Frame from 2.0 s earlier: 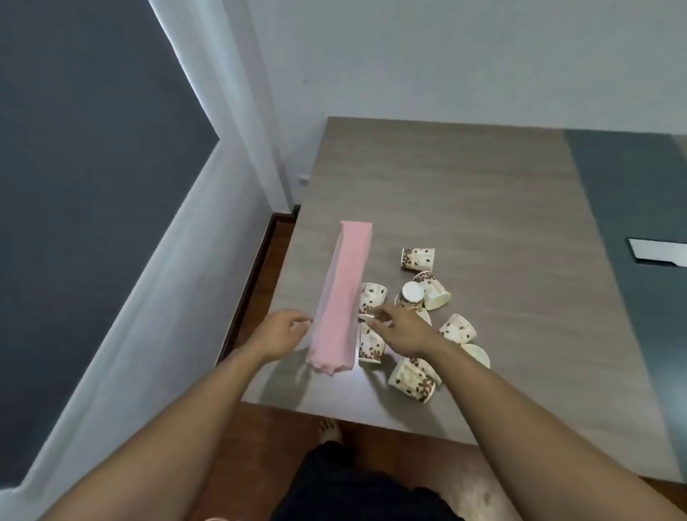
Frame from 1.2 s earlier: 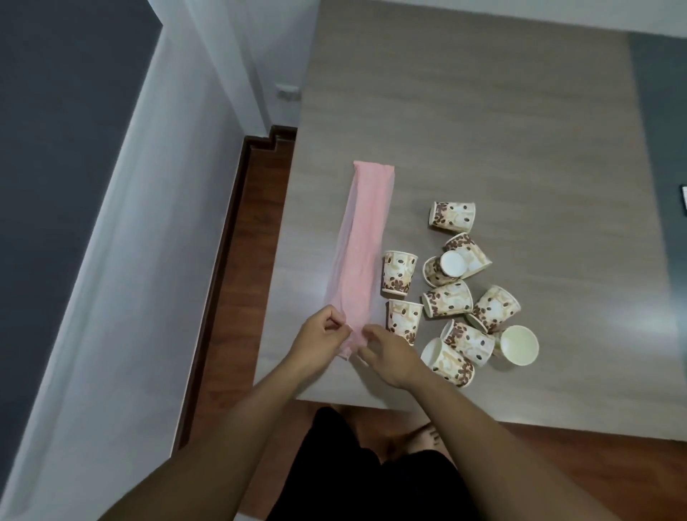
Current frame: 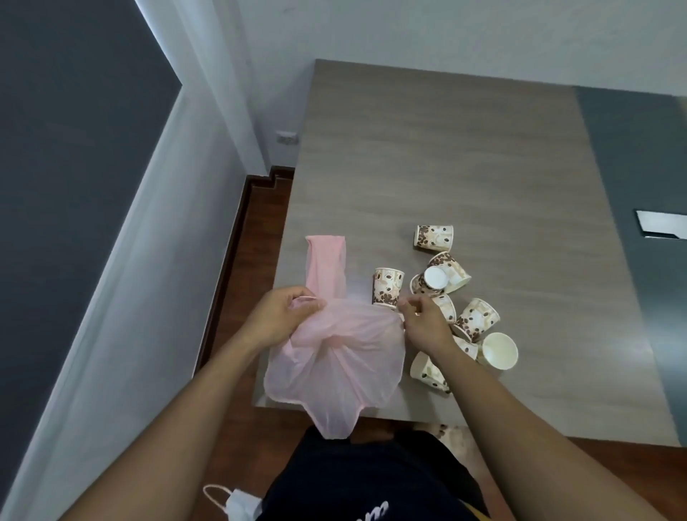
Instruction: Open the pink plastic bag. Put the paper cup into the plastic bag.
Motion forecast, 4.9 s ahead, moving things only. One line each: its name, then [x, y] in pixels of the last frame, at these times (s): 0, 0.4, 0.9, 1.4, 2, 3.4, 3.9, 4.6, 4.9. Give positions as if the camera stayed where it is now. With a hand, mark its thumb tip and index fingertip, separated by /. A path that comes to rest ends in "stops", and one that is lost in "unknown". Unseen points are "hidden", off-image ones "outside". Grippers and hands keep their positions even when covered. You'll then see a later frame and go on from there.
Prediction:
pink plastic bag: [335, 344] [337, 345] [355, 310] [315, 315] [315, 343] [333, 287] [346, 309] [353, 321] [349, 326]
patterned paper cup: hidden hidden [420, 250] [339, 317] [329, 347] [340, 314] [336, 318] [344, 321] hidden
patterned paper cup: [388, 287] [388, 287] [388, 287] [388, 287] [390, 281] [353, 305] [366, 316] [375, 319] [371, 322]
patterned paper cup: [428, 372] [428, 372] [428, 372] [428, 372] [428, 372] [428, 372] [429, 367] [419, 348] [405, 313]
left hand: [322, 304]/[320, 310] [289, 293]/[297, 307] [290, 261]/[305, 267] [295, 259]/[304, 276] [293, 301]/[288, 298] [314, 246]/[335, 242] [321, 283]/[334, 269] [345, 293]/[345, 283] [346, 298]/[362, 278]
right hand: [401, 301]/[400, 303] [385, 335]/[392, 327] [451, 251]/[442, 266] [350, 326]/[346, 323] [384, 302]/[387, 288] [343, 311]/[334, 303] [436, 366]/[454, 387] [425, 345]/[440, 369] [414, 321]/[422, 314]

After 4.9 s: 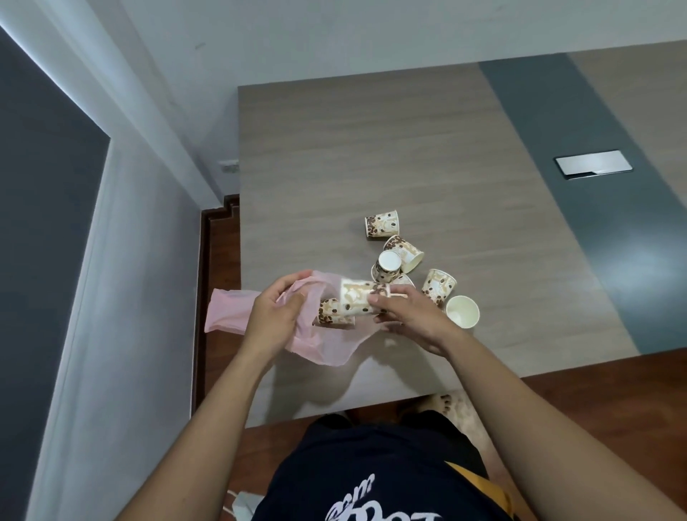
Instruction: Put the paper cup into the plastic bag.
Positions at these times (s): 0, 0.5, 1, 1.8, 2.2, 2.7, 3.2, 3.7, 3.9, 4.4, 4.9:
pink plastic bag: [308, 320] [315, 308] [334, 322] [338, 308] [332, 309] [332, 304] [327, 306] [319, 316] [317, 316] [308, 318] [310, 318]
patterned paper cup: [334, 314] [341, 317] [354, 315] hidden hidden [354, 302] [354, 305] [350, 309] [348, 310] [344, 314] [352, 312]
patterned paper cup: [363, 298] [313, 321] [339, 318] hidden hidden hidden hidden hidden hidden hidden hidden
patterned paper cup: [462, 313] [462, 313] [460, 313] [368, 300] hidden hidden hidden hidden hidden hidden hidden
patterned paper cup: [426, 318] [426, 318] [426, 318] [426, 318] [426, 318] [417, 319] [418, 321] [343, 303] [339, 308] [329, 324] [329, 323]
patterned paper cup: [403, 283] [403, 283] [403, 283] [403, 283] [403, 283] [403, 283] [403, 283] [403, 283] [403, 283] [392, 296] [391, 302]
left hand: [301, 296]/[311, 274] [295, 287]/[310, 290] [315, 296]/[324, 284] [335, 276]/[338, 254] [324, 276]/[332, 253] [320, 275]/[334, 258] [305, 278]/[318, 263] [308, 274]/[314, 259] [307, 276]/[314, 260] [287, 288]/[294, 270] [276, 294]/[281, 278]
right hand: [368, 302]/[379, 294] [369, 299]/[367, 303] [447, 331]/[466, 297] [363, 299]/[367, 282] [331, 308]/[329, 293] [418, 295]/[419, 300] [432, 309]/[426, 322] [360, 294]/[353, 305] [333, 313]/[331, 324] [388, 291]/[385, 297] [400, 294]/[396, 298]

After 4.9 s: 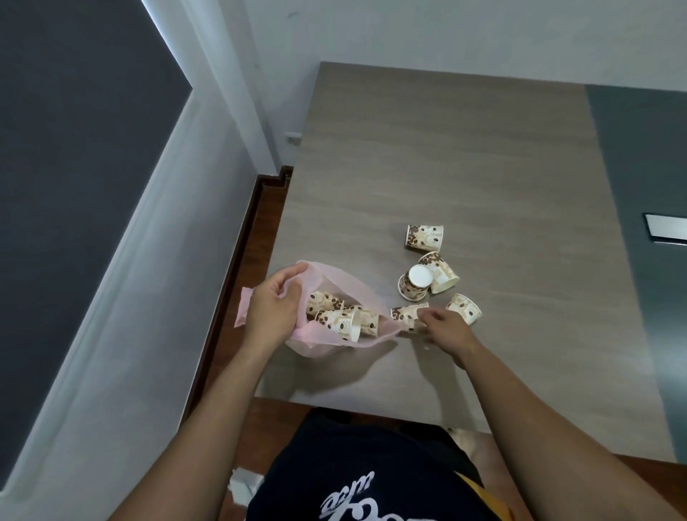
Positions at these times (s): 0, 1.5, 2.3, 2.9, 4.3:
pink plastic bag: [322, 314] [362, 314] [371, 333] [376, 319] [373, 304]
patterned paper cup: [410, 318] [375, 310] [378, 315] [380, 314] [372, 311]
patterned paper cup: [464, 309] [453, 311] [455, 312] [441, 275] hidden
left hand: [296, 281]/[305, 266] [330, 279]/[342, 270] [341, 301]/[353, 290] [337, 279]/[352, 270] [341, 238]/[361, 232]
right hand: [421, 314]/[416, 317] [460, 302]/[460, 294] [452, 336]/[473, 309] [470, 271]/[458, 293] [421, 286]/[423, 268]

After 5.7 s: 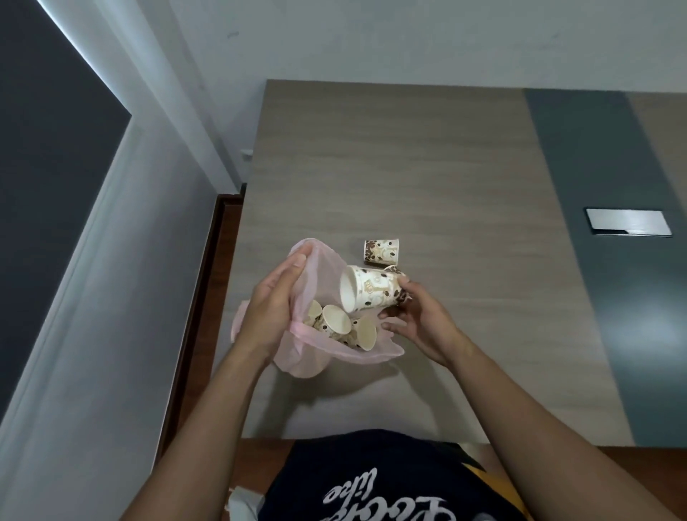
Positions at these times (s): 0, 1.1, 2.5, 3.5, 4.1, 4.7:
pink plastic bag: [322, 317] [331, 309] [336, 278] [334, 284] [331, 284] [329, 289]
patterned paper cup: [392, 270] [394, 285] [338, 283] [336, 311] [337, 326] [335, 328]
patterned paper cup: [381, 251] [381, 251] [381, 251] [381, 251] [371, 254] [360, 249]
left hand: [305, 256]/[317, 247] [298, 266]/[314, 235] [322, 239]/[341, 219] [309, 241]/[324, 225] [303, 251]/[315, 236] [293, 258]/[306, 240]
right hand: [397, 280]/[382, 285] [406, 274]/[410, 281] [323, 282]/[322, 290] [395, 263]/[385, 271] [384, 265]/[382, 263] [385, 251]/[372, 254]

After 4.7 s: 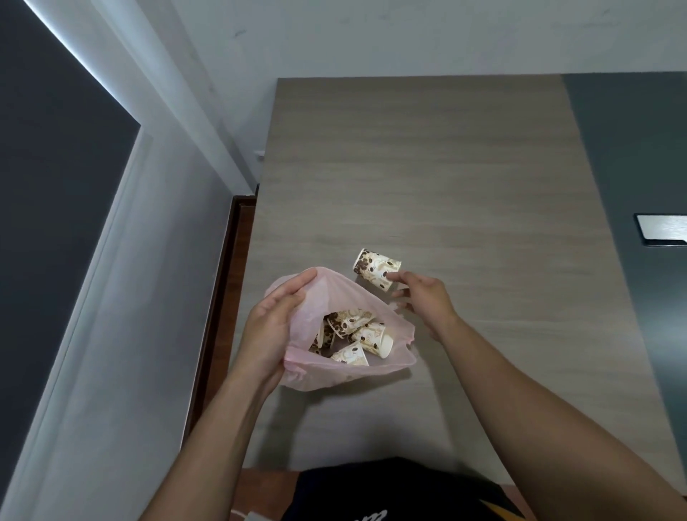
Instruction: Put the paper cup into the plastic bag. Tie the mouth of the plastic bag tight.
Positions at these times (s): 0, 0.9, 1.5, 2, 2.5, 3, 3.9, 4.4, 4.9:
pink plastic bag: [341, 331] [344, 343] [352, 319] [333, 326] [333, 323] [331, 322] [332, 355] [327, 389] [345, 373]
patterned paper cup: [377, 270] [355, 324] hidden hidden hidden hidden hidden hidden hidden
left hand: [301, 297]/[315, 275] [287, 280]/[301, 247] [216, 285]/[245, 264] [186, 255]/[215, 262] [237, 286]/[250, 277] [214, 253]/[234, 251] [350, 306]/[349, 239] [359, 315]/[350, 336] [258, 268]/[295, 293]
right hand: [404, 275]/[390, 278] [371, 287]/[364, 277] [449, 289]/[451, 269] [446, 312]/[471, 318] [462, 320]/[476, 323] [488, 311]/[491, 317] [432, 223]/[432, 259] [346, 310]/[368, 257] [454, 271]/[429, 299]

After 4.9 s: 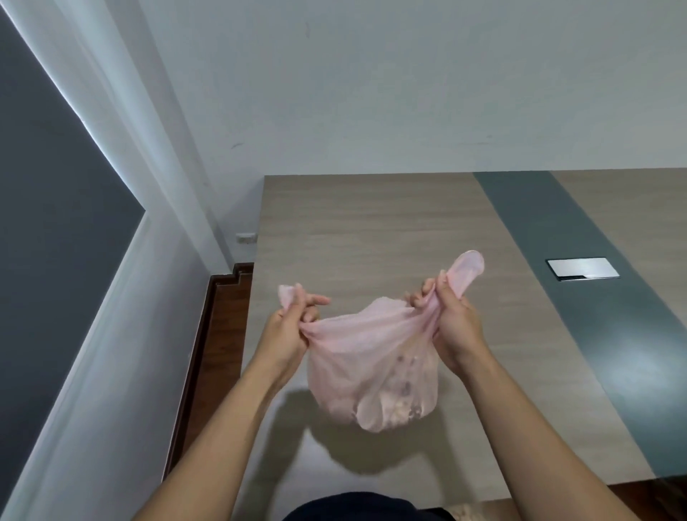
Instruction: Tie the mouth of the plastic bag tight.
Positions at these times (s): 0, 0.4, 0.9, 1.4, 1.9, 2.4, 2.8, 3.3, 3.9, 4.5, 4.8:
pink plastic bag: [374, 360] [372, 342] [360, 341] [351, 395] [347, 373] [340, 406] [355, 394] [345, 389] [344, 414] [345, 377] [346, 355]
left hand: [300, 286]/[327, 306] [314, 312]/[328, 308] [294, 265]/[311, 292] [316, 297]/[316, 301] [358, 308]/[359, 291] [340, 314]/[353, 330] [341, 319]/[342, 336] [336, 322]/[343, 331] [344, 330]/[349, 355] [314, 331]/[320, 352] [297, 333]/[302, 353]
right hand: [439, 273]/[427, 292] [440, 261]/[428, 280] [428, 264]/[439, 296] [392, 292]/[374, 292] [365, 306]/[357, 324] [342, 346]/[347, 305] [369, 318]/[389, 329] [362, 338]/[367, 354] [351, 362]/[375, 366] [379, 341]/[371, 348] [395, 340]/[398, 365]

